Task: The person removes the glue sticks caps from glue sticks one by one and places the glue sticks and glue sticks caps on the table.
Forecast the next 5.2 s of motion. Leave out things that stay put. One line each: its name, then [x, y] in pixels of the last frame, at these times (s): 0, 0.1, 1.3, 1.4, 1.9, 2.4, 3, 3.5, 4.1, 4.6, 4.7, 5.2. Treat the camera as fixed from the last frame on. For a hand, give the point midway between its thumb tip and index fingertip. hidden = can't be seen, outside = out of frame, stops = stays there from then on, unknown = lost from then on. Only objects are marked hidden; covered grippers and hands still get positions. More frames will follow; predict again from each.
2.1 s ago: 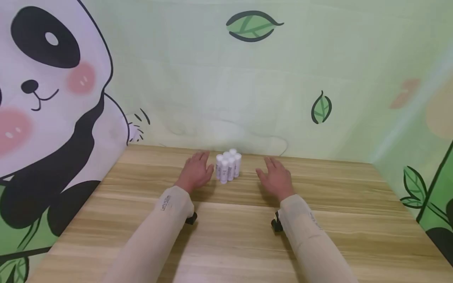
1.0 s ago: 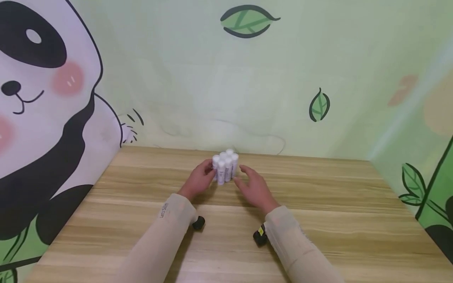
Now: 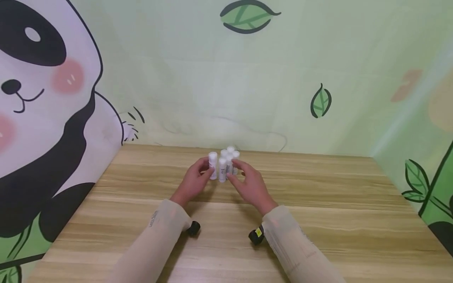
white glue stick: [213, 167] [214, 168] [233, 184] [233, 184] [234, 184] [233, 185] [232, 186] [228, 186] [236, 192] [238, 195] stops
translucent glue stick cap: [213, 156] [214, 157] [234, 170] [235, 171] [235, 171] [235, 173] [240, 168] [242, 179] [244, 196] [246, 199] stops
left hand: [213, 162] [214, 162] [233, 175] [233, 176] [233, 176] [234, 178] [233, 180] [228, 181] [235, 187] stops
right hand: [227, 165] [227, 165] [230, 169] [230, 169] [230, 170] [229, 171] [233, 167] [237, 176] [240, 193] [241, 196] stops

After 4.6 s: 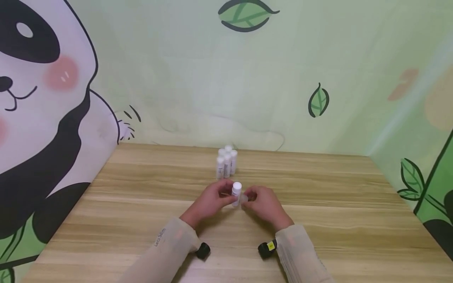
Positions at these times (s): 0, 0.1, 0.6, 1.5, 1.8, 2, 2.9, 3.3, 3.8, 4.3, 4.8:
white glue stick: [220, 169] [220, 169] [220, 169] [220, 169] [221, 170] [221, 170] [221, 172] [223, 173] [226, 182] [236, 191] [238, 194]
translucent glue stick cap: [220, 160] [220, 160] [220, 160] [220, 160] [220, 161] [220, 161] [221, 161] [222, 163] [224, 170] [236, 179] [238, 181]
left hand: [235, 188] [235, 188] [235, 189] [216, 166] [218, 164] [220, 165] [221, 167] [222, 168] [224, 176] [234, 185] [236, 187]
right hand: [239, 195] [239, 195] [239, 196] [239, 196] [239, 196] [239, 196] [238, 195] [240, 183] [235, 176] [230, 178] [231, 179]

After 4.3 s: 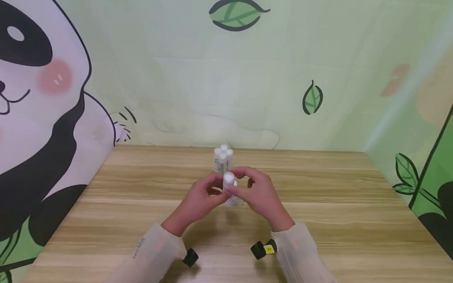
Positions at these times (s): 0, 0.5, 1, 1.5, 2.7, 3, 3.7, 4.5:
translucent glue stick cap: [229, 178] [231, 179] [230, 181] [233, 176] [252, 192] [250, 197] [249, 197] [254, 197]
right hand: [225, 177] [225, 178] [225, 178] [228, 175] [245, 189] [246, 194] [244, 195] [248, 194]

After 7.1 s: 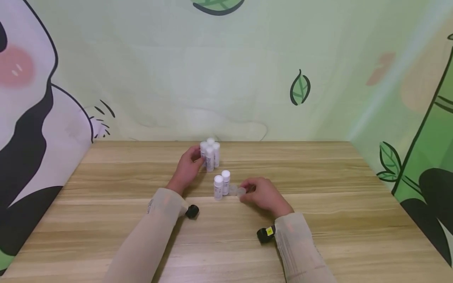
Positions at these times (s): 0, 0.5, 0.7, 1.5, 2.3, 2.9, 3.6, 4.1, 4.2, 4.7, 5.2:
white glue stick: [203, 155] [202, 155] [201, 155] [199, 162] [220, 179] [224, 184] [224, 186] [225, 187] [224, 187] [221, 189] [206, 180]
translucent glue stick cap: [203, 145] [202, 145] [200, 145] [198, 150] [220, 165] [226, 170] [225, 172] [226, 173] [225, 173] [230, 167] [237, 166]
left hand: [205, 150] [203, 151] [201, 151] [199, 158] [218, 172] [224, 178] [224, 179] [225, 180] [225, 181] [221, 183] [206, 174]
right hand: [236, 189] [236, 190] [236, 190] [233, 176] [220, 168] [220, 169] [220, 171] [220, 172] [220, 172] [225, 165] [231, 165]

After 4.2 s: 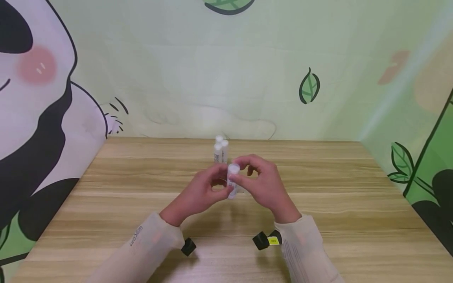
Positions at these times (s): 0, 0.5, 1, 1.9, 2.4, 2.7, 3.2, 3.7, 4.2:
white glue stick: [232, 183] [229, 185] [214, 176] [217, 175] [221, 176] stops
translucent glue stick cap: [234, 169] [238, 163] [245, 163] [254, 177] [252, 180] stops
left hand: [233, 177] [229, 179] [214, 171] [217, 171] [222, 173] [224, 173] [224, 173] [221, 170] [213, 157]
right hand: [229, 168] [233, 162] [238, 162] [249, 173] [247, 176] stops

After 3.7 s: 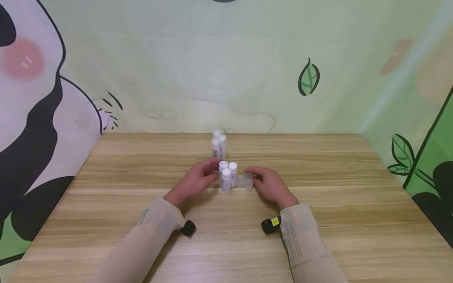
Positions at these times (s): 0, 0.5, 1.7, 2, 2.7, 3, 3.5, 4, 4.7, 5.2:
white glue stick: [216, 151] [216, 151] [216, 151] [215, 151] [210, 164] [211, 169] [222, 177] [225, 177] [224, 181] [219, 176]
translucent glue stick cap: [216, 141] [216, 141] [215, 142] [215, 142] [209, 152] [210, 158] [224, 165] [226, 165] [228, 162] [234, 158]
left hand: [219, 166] [211, 153] [216, 149] [215, 149] [210, 159] [211, 164] [222, 171] [225, 172] [224, 174] [219, 170]
right hand: [244, 172] [244, 172] [244, 172] [244, 172] [244, 159] [232, 158] [220, 164] [222, 165] [224, 161] [230, 157]

